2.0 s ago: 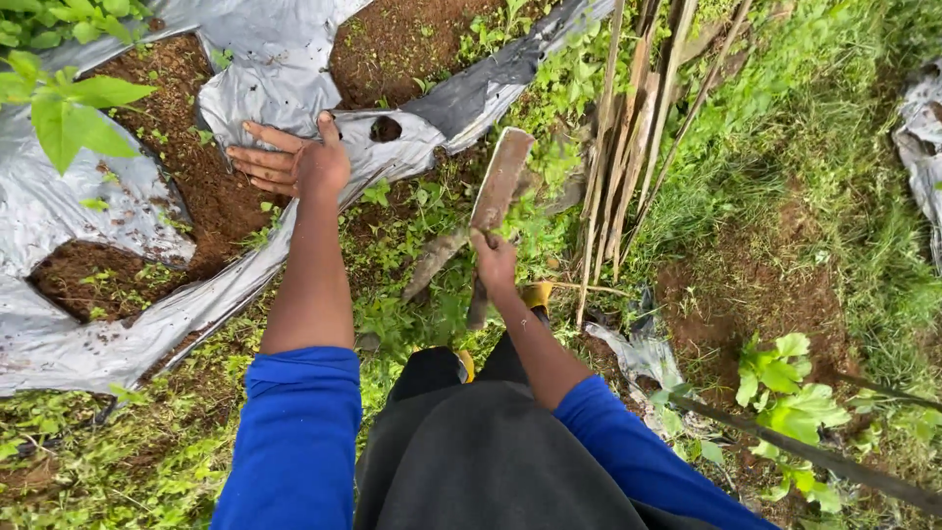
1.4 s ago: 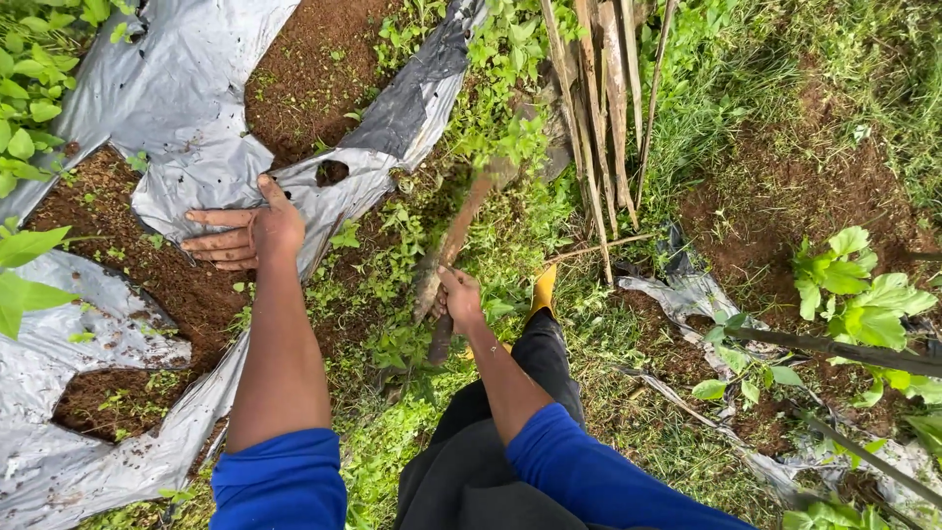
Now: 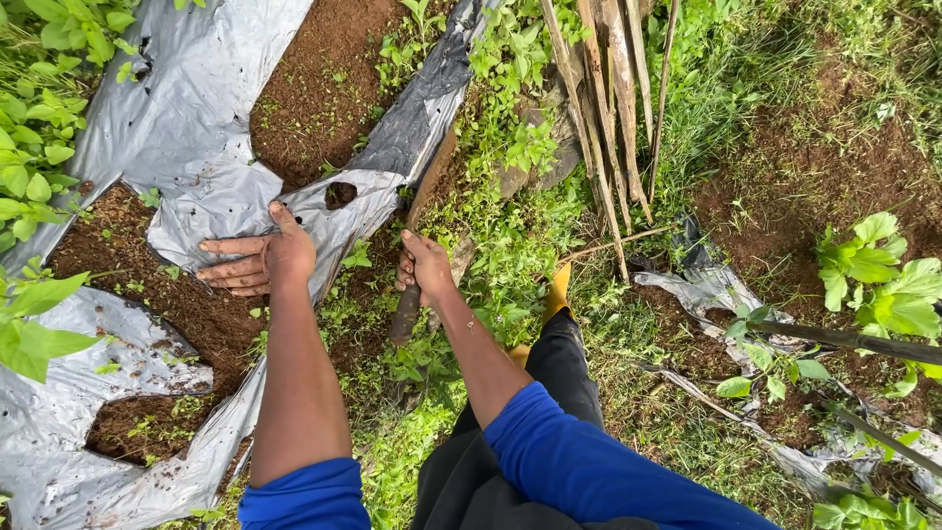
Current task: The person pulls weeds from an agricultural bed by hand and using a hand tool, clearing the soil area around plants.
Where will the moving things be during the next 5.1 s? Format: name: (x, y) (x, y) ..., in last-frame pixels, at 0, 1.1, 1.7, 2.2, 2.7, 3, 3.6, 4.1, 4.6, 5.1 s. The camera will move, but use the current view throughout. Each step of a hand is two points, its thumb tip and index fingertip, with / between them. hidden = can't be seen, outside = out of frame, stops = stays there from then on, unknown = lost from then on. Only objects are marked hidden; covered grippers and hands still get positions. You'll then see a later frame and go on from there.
rusty cleaver with wooden handle: (422, 203) (387, 244) (419, 271) (417, 291) (419, 274) (408, 282) (402, 285) (390, 305) (433, 316) (433, 312)
left hand: (295, 234)/(276, 212) (268, 197)/(290, 231) (264, 199)/(280, 226) (269, 193)/(303, 235) (265, 199)/(312, 239) (265, 200)/(316, 240) (272, 203)/(321, 225) (363, 451)/(350, 436) outside outside
right hand: (403, 230)/(409, 255) (373, 275)/(370, 293) (401, 297)/(398, 309) (407, 319)/(407, 340) (436, 302)/(437, 319) (428, 309)/(434, 321) (427, 311)/(434, 312) (413, 327)/(427, 340) (460, 335)/(469, 344) (456, 333)/(467, 339)

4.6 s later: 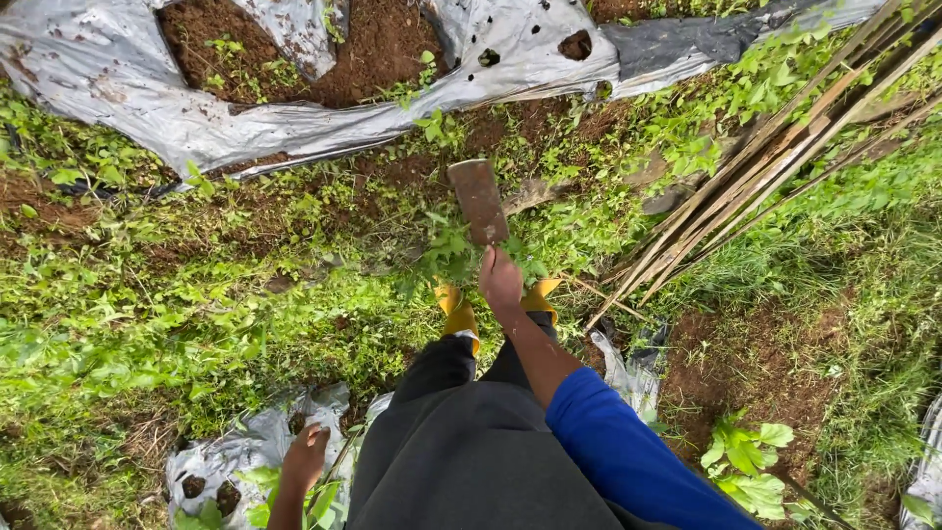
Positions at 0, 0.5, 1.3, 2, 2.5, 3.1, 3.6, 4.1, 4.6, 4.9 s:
rusty cleaver with wooden handle: (483, 216) (481, 215) (661, 338) (757, 114) outside outside outside outside outside outside
left hand: (327, 427)/(320, 424) (327, 409)/(320, 403) (392, 281)/(380, 265) outside outside outside outside outside outside outside
right hand: (491, 250)/(486, 264) (486, 246)/(482, 260) (627, 362)/(621, 370) (729, 181)/(721, 182) outside outside outside outside outside outside

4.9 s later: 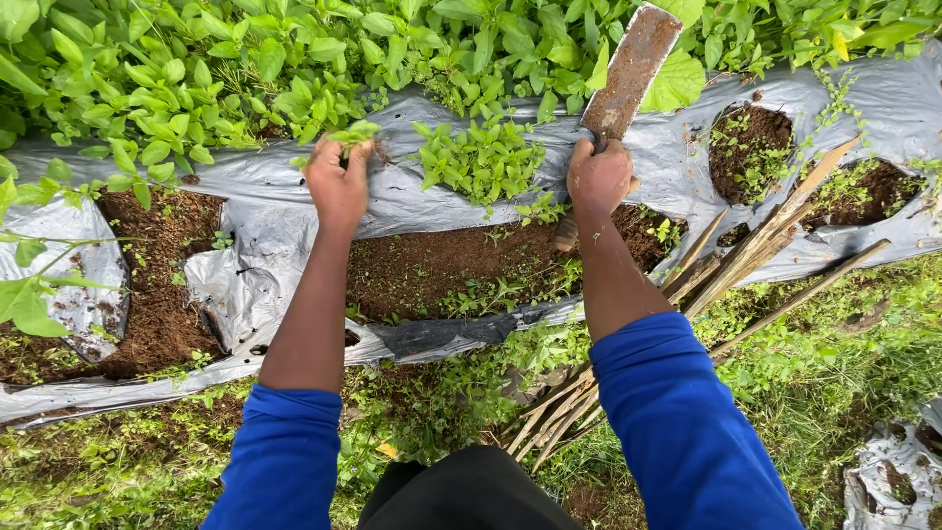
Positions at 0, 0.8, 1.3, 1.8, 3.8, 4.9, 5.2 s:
bushy clump of small-leaved weeds: (480, 159) (480, 159) (507, 160) (502, 162) (300, 34) hidden hidden
left hand: (367, 141)/(363, 162) (404, 126)/(350, 60) (522, 208)/(494, 140) (488, 164)/(480, 138) (428, 20)/outside (432, 94)/(368, 14) (487, 104)/(475, 74)

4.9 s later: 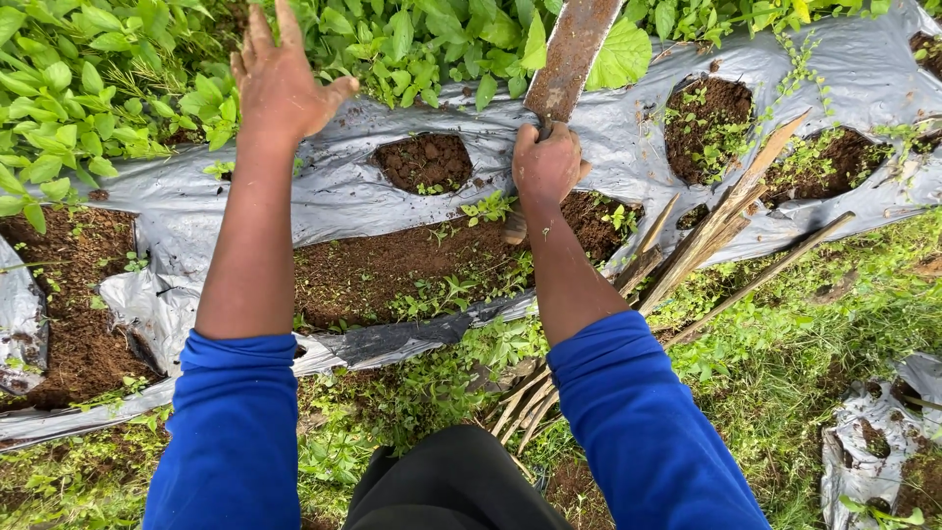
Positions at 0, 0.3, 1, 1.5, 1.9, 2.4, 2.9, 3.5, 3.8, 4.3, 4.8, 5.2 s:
broad-leaved weed stems: hidden (380, 29) (387, 13) (379, 21) (407, 46) outside hidden hidden hidden hidden hidden hidden
leafy green weed bunch: hidden hidden hidden hidden hidden hidden hidden (402, 39) (388, 24) (381, 24) hidden hidden
thin weed tuft with roots: hidden hidden hidden hidden hidden hidden hidden hidden hidden hidden (392, 39) (270, 51)
left hand: (357, 83)/outside (427, 88)/(412, 55) (423, 36)/(359, 15) (392, 76)/(380, 49) (407, 100)/(402, 86) (346, 5)/outside unknown

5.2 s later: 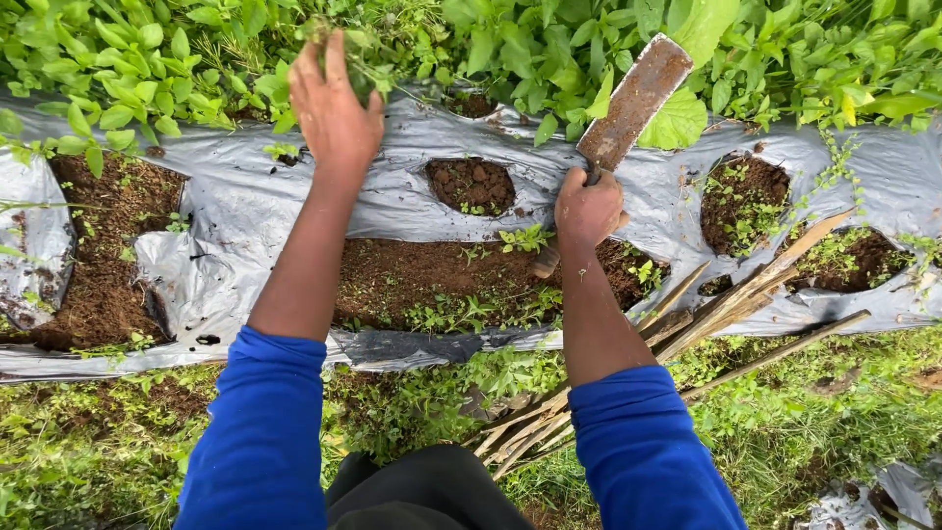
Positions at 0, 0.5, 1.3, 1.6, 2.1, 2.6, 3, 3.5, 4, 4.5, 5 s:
bunch of small-leaved weeds: hidden (346, 75) (340, 76) (341, 68) (152, 85) hidden hidden hidden hidden hidden hidden
bunch of small-leaved weeds: hidden hidden hidden hidden hidden (181, 67) (133, 66) hidden hidden hidden hidden
grassy weed clump with roots: hidden hidden hidden hidden hidden hidden hidden (228, 54) (252, 56) (269, 34) hidden
left hand: (380, 98)/(330, 35) (316, 119)/(325, 105) (354, 117)/(323, 76) (323, 103)/(311, 76) (190, 112)/(110, 102) (199, 110)/(203, 96) (156, 97)/(130, 91) (253, 70)/(182, 50) (243, 103)/(237, 94) (284, 39)/(242, 22) (317, 96)/(316, 94)

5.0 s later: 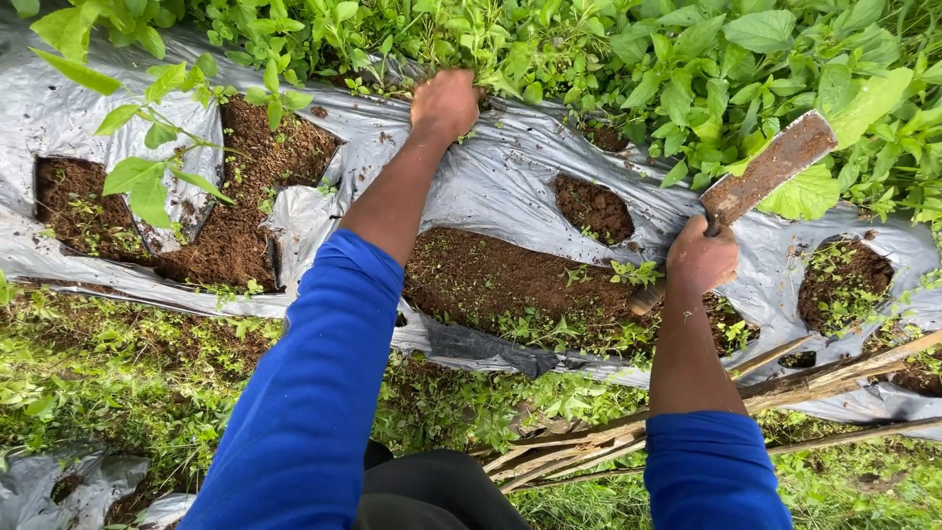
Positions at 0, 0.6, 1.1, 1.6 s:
left hand: (471, 92)/(468, 90) (316, 138)/(274, 128) (289, 116)/(280, 107) (221, 82)/(213, 71)

